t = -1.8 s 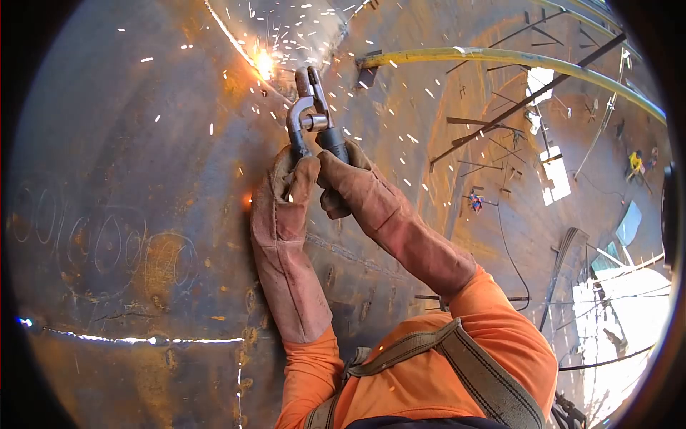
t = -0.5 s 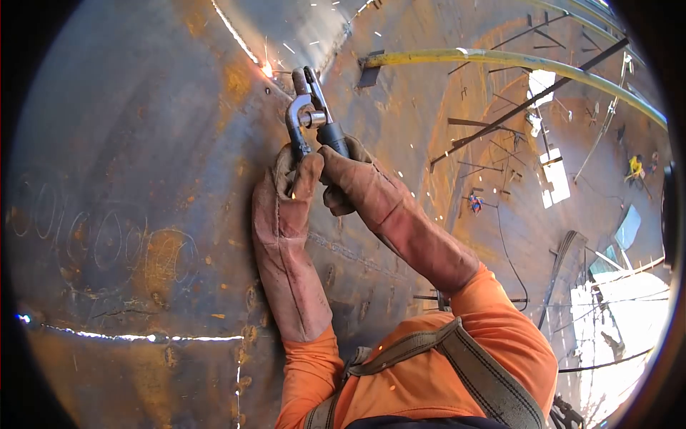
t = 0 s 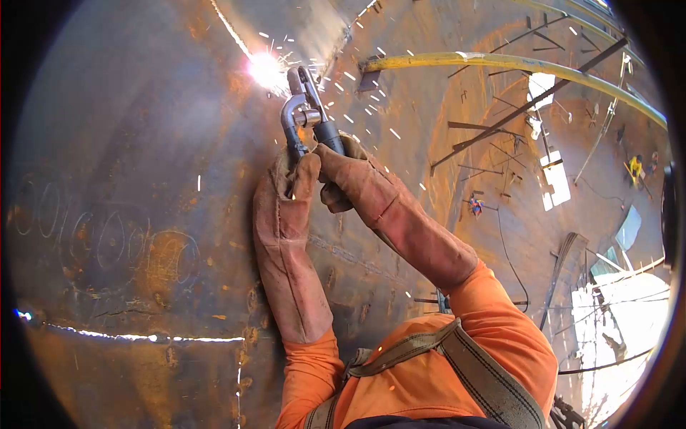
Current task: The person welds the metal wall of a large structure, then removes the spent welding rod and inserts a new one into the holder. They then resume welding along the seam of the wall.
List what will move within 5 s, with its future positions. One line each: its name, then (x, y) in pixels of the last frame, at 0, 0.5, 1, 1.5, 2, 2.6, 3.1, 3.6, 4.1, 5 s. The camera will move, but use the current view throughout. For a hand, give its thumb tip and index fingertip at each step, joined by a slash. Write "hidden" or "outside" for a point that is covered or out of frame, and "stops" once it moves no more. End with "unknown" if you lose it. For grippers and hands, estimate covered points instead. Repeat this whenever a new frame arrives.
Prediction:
left hand: (314, 155)/(312, 151) (318, 161)/(314, 164) (320, 157)/(310, 162) (312, 156)/(309, 159) (313, 165)/(303, 161) (317, 160)/(304, 155) (312, 162)/(309, 161) (318, 159)/(316, 166) (319, 159)/(315, 164) (323, 156)/(312, 158)
right hand: (309, 144)/(311, 153) (317, 148)/(318, 146) (320, 150)/(319, 152) (314, 148)/(313, 148) (315, 148)/(315, 148) (307, 144)/(313, 159) (314, 143)/(313, 152) (314, 133)/(314, 157) (315, 147)/(318, 140) (317, 137)/(317, 131)

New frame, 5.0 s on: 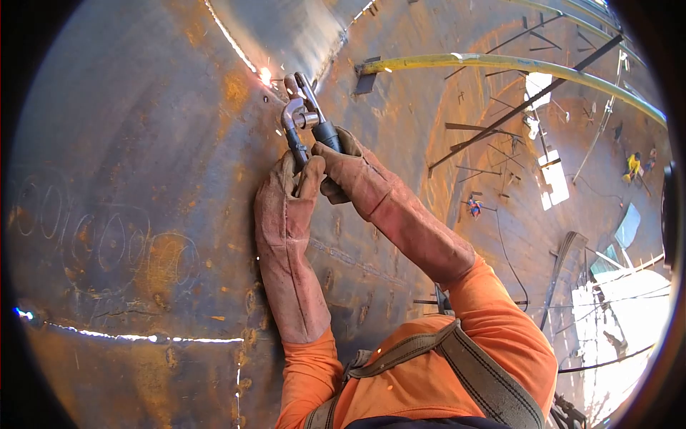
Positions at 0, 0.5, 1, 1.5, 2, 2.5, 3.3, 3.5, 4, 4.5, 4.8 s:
welding electrode holder: (310, 116) (331, 123) (313, 118) (313, 111) (329, 123) (314, 116) (309, 112) (309, 114) (308, 115) (308, 133) (309, 117)
right hand: (313, 140)/(313, 134) (329, 136)/(318, 143) (322, 148)/(322, 133) (320, 141)/(319, 135) (326, 137)/(314, 140) (313, 137)/(313, 134) (314, 140)/(313, 133) stops

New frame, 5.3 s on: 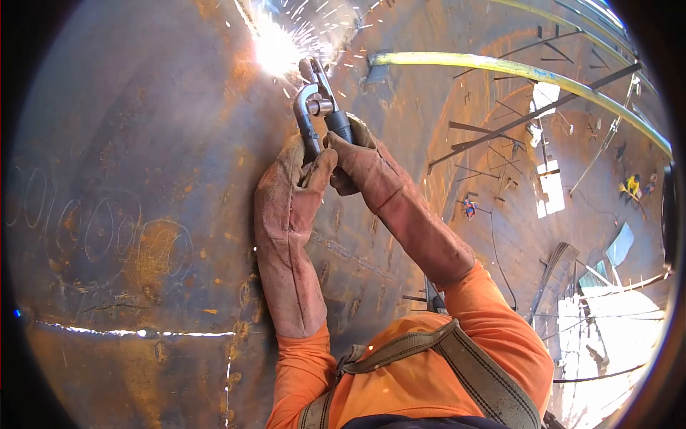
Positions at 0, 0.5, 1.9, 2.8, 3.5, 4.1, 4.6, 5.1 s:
left hand: (329, 154)/(316, 142) (326, 153)/(312, 142) (321, 149)/(302, 141) (332, 153)/(324, 142) (325, 153)/(311, 143) (330, 151)/(318, 137) (328, 148)/(318, 140) (328, 151)/(312, 135)
right hand: (325, 127)/(325, 121) (324, 128)/(320, 121) (319, 145)/(317, 119) (329, 131)/(327, 121) (326, 127)/(319, 119) (329, 128)/(325, 118) (325, 122)/(318, 114) (324, 121)/(323, 110)

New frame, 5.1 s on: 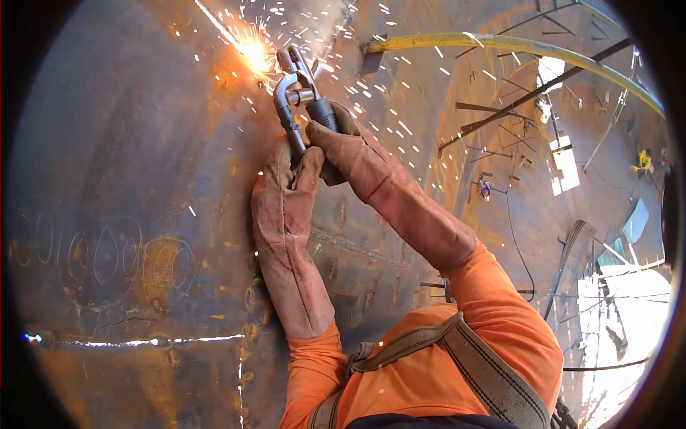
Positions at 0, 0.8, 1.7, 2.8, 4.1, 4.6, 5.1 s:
left hand: (316, 151)/(300, 135) (318, 151)/(289, 144) (311, 148)/(289, 136) (311, 149)/(293, 139) (312, 151)/(293, 140) (311, 151)/(290, 137) (315, 149)/(295, 134)
right hand: (306, 123)/(309, 109) (303, 108)/(299, 110) (301, 121)/(294, 117) (302, 119)/(298, 115) (303, 121)/(302, 111) (300, 119)/(298, 114) (303, 119)/(304, 111)

